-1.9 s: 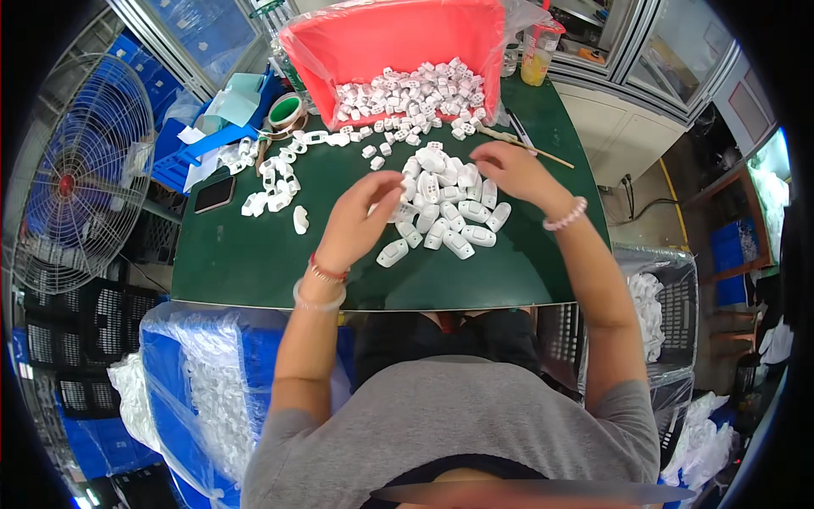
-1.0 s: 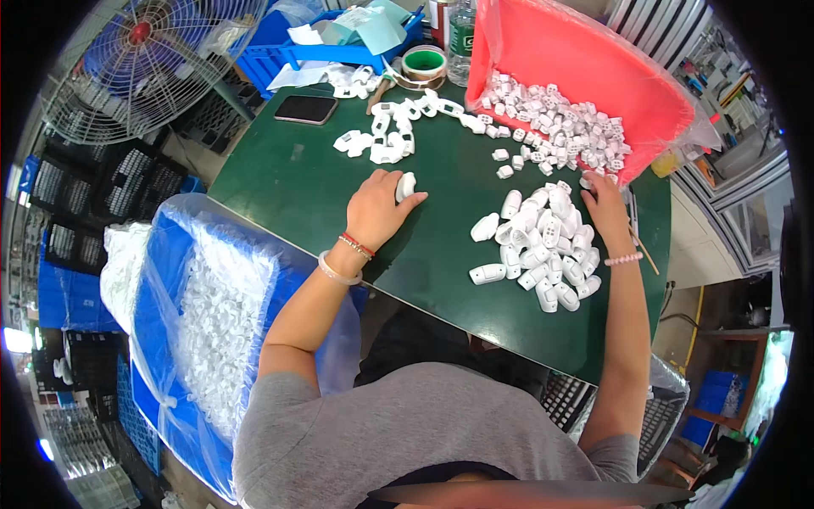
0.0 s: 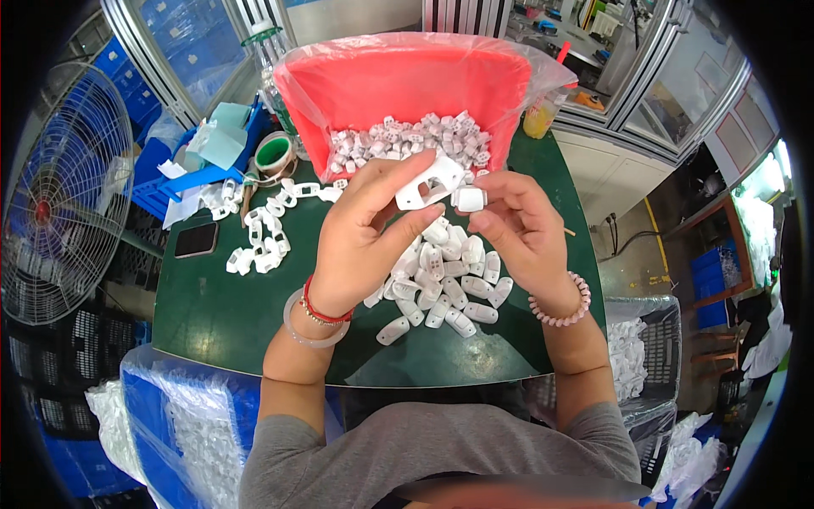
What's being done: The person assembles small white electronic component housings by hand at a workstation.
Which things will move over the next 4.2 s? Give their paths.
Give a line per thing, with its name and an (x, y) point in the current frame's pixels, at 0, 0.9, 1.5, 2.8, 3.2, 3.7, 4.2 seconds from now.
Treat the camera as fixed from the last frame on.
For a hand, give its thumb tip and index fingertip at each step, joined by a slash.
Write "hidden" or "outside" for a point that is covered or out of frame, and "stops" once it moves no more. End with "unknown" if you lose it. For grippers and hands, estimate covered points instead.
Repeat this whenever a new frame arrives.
white oval plastic housing: (429, 183) (455, 203) (463, 205) (466, 196) (454, 197) hidden hidden
left hand: (431, 218)/(431, 156) (444, 231)/(451, 179) (450, 231)/(457, 180) (455, 213)/(459, 191) (448, 212)/(450, 202) (283, 227)/(266, 215) (278, 210)/(277, 205)
right hand: (477, 221)/(476, 179) (479, 217)/(473, 182) (484, 218)/(476, 180) (492, 203)/(475, 197) (487, 194)/(467, 197) (437, 251)/(445, 252) (467, 195)/(471, 190)

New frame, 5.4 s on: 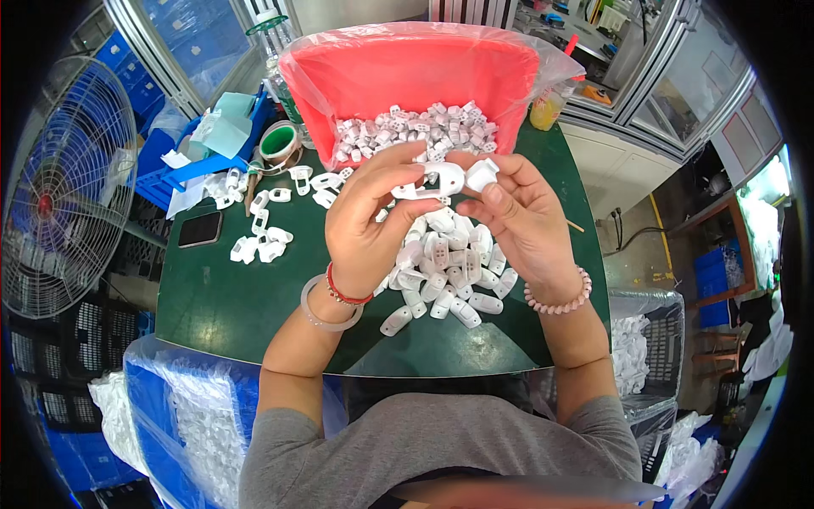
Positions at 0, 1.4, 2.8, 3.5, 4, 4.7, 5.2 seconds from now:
white oval plastic housing: (429, 182) (444, 195) (447, 187) (449, 179) (451, 178) hidden hidden
small white switch insert: (481, 174) (450, 194) (448, 193) (450, 185) (453, 187) hidden hidden
left hand: (435, 205)/(421, 169) (438, 211)/(433, 178) (422, 183)/(437, 183) (431, 182)/(437, 183) (430, 182)/(443, 178) (318, 199)/(316, 176) (330, 195)/(322, 180)
right hand: (495, 182)/(478, 157) (487, 191)/(460, 185) (474, 192)/(453, 183) (469, 184)/(452, 183) (475, 180)/(456, 176) (459, 230)/(462, 226) (466, 178)/(466, 164)

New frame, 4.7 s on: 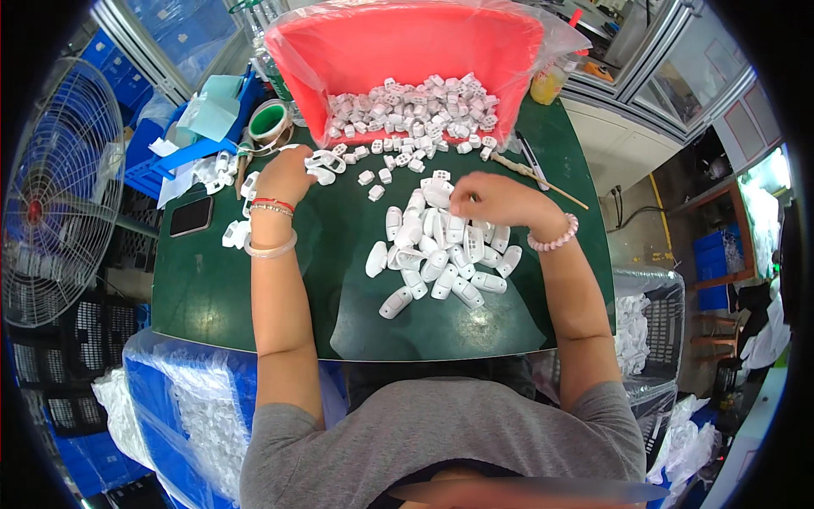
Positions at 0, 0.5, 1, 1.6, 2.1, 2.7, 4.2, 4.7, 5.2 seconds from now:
white oval plastic housing: hidden (327, 158) (416, 139) (435, 153) (445, 162) (448, 165) (455, 165) hidden hidden
small white switch insert: hidden (465, 147) (464, 160) (498, 127) (450, 162) (453, 165) (457, 169) hidden hidden
white oval plastic housing: (291, 157) (291, 157) (291, 157) (291, 157) (291, 157) (291, 157) hidden (318, 147) (412, 128)
small white switch insert: hidden hidden hidden hidden hidden hidden hidden (470, 149) (459, 135)
left hand: (313, 177)/(310, 154) (326, 172)/(317, 156) (408, 141)/(410, 105) (426, 174)/(418, 128) (437, 184)/(441, 142) (435, 183)/(439, 144) (354, 133)/(344, 127) (317, 151)/(307, 146) (403, 144)/(409, 116)
right hand: (461, 206)/(464, 202) (468, 152)/(467, 138) (472, 175)/(467, 146) (505, 146)/(504, 117) (480, 172)/(462, 153) (488, 164)/(465, 156) (474, 163)/(467, 170) (472, 161)/(473, 145) (471, 142)/(462, 126)

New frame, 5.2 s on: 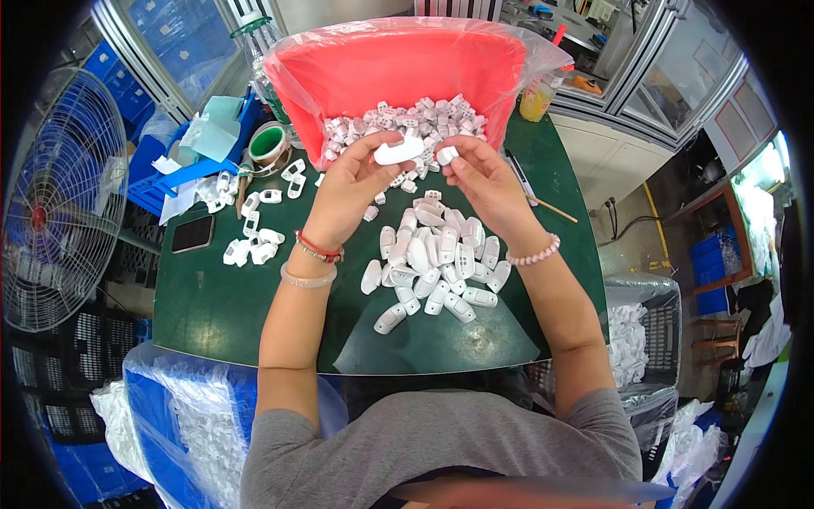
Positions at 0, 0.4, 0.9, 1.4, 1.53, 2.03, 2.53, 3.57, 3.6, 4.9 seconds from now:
white oval plastic housing: (398, 151) (409, 172) (425, 186) (430, 189) (433, 189) (443, 182) (445, 191) (449, 188) (449, 188) (439, 179)
small white switch insert: (446, 155) (456, 173) (431, 178) (430, 190) (434, 191) (445, 189) (446, 198) (451, 201) (451, 200) (443, 188)
left hand: (393, 166)/(398, 139) (415, 195)/(400, 150) (420, 202)/(414, 162) (424, 206)/(422, 173) (423, 206)/(423, 172) (427, 199)/(432, 178) (426, 203)/(435, 185) (432, 205)/(436, 188) (430, 204)/(434, 186) (414, 187)/(421, 181)
right hand: (457, 162)/(449, 146) (477, 174)/(450, 151) (471, 181)/(450, 160) (470, 185)/(447, 181) (467, 193)/(446, 184) (475, 193)/(456, 173) (471, 208)/(454, 196) (472, 199)/(451, 183) (469, 200)/(450, 181) (470, 178)/(457, 183)

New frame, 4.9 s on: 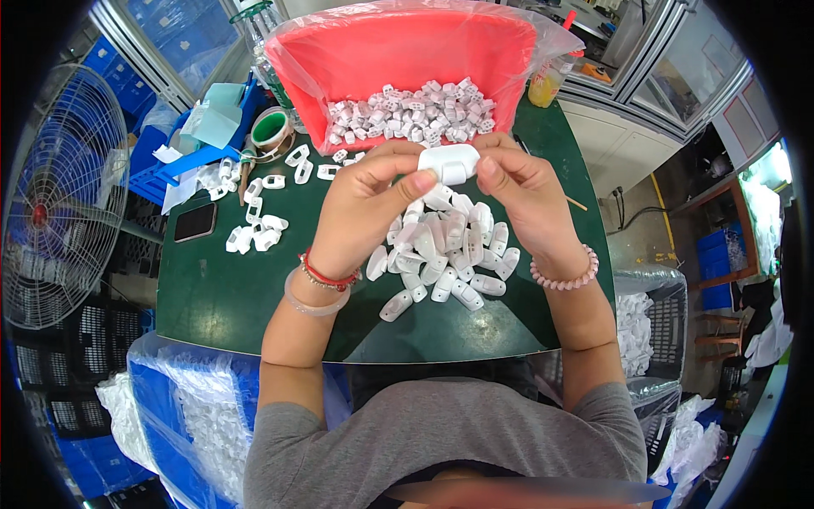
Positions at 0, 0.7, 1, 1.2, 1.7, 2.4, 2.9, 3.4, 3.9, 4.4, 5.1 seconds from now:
white oval plastic housing: (328, 172) (339, 173) (406, 175) (437, 180) (414, 163) (443, 193) (451, 189) (447, 187) (443, 183) (452, 165) (441, 167)
small white switch insert: hidden (441, 180) (443, 182) (444, 177) (455, 160) (471, 172) (456, 188) (451, 188) (450, 183) (455, 171) (450, 174)
left hand: (423, 171)/(431, 164) (334, 175)/(334, 166) (398, 188)/(400, 159) (422, 191)/(434, 148) (420, 188)/(404, 137) (446, 226)/(438, 166) (449, 217)/(443, 168) (444, 213)/(443, 167) (444, 208)/(437, 160) (432, 176)/(442, 165) (431, 170)/(443, 165)
right hand: (481, 162)/(468, 167) (460, 177)/(446, 166) (455, 189)/(440, 180) (455, 173)/(451, 169) (477, 157)/(453, 156) (493, 155)/(477, 170) (486, 160)/(456, 193) (476, 186)/(452, 190) (476, 184)/(453, 185) (476, 175)/(462, 173) (483, 170)/(460, 180)

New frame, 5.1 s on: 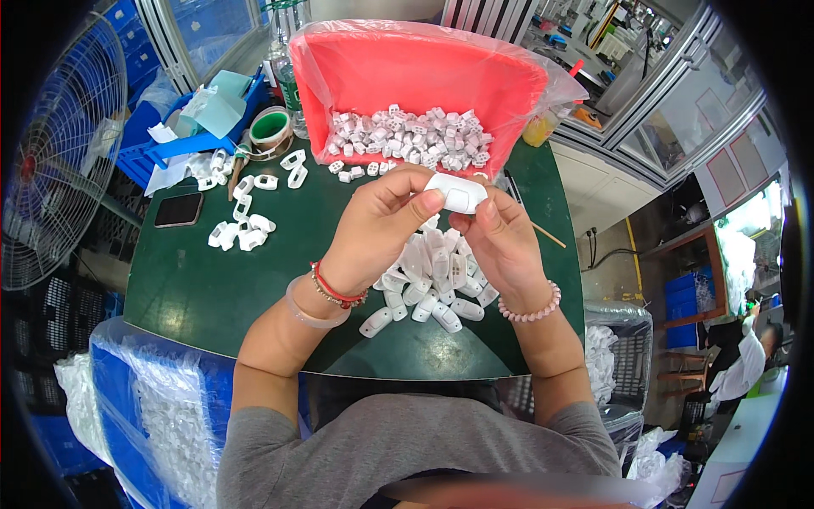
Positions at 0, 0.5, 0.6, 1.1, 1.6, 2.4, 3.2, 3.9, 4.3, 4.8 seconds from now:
white oval plastic housing: (455, 193) (452, 183) (449, 182) (431, 238) hidden hidden hidden hidden hidden hidden
white oval plastic housing: hidden hidden hidden hidden hidden (275, 227) (404, 168) (428, 192) stops
small white switch insert: hidden hidden hidden hidden hidden (415, 174) (449, 181) (434, 186) (437, 195) (436, 195)
left hand: (440, 194)/(450, 191) (440, 191)/(446, 182) (437, 188)/(444, 180) (377, 165)/(369, 155) (278, 201)/(267, 193) (286, 229)/(270, 213) (389, 207)/(397, 145) (403, 208)/(417, 155) (413, 216)/(430, 168) (409, 214)/(422, 169)
right hand: (487, 200)/(463, 207) (482, 189)/(458, 183) (479, 186)/(455, 182) (448, 219)/(441, 221) (439, 202)/(436, 196) (414, 185)/(425, 172) (441, 209)/(451, 170) (479, 187)/(434, 158) (484, 181)/(463, 199) (486, 190)/(450, 188)

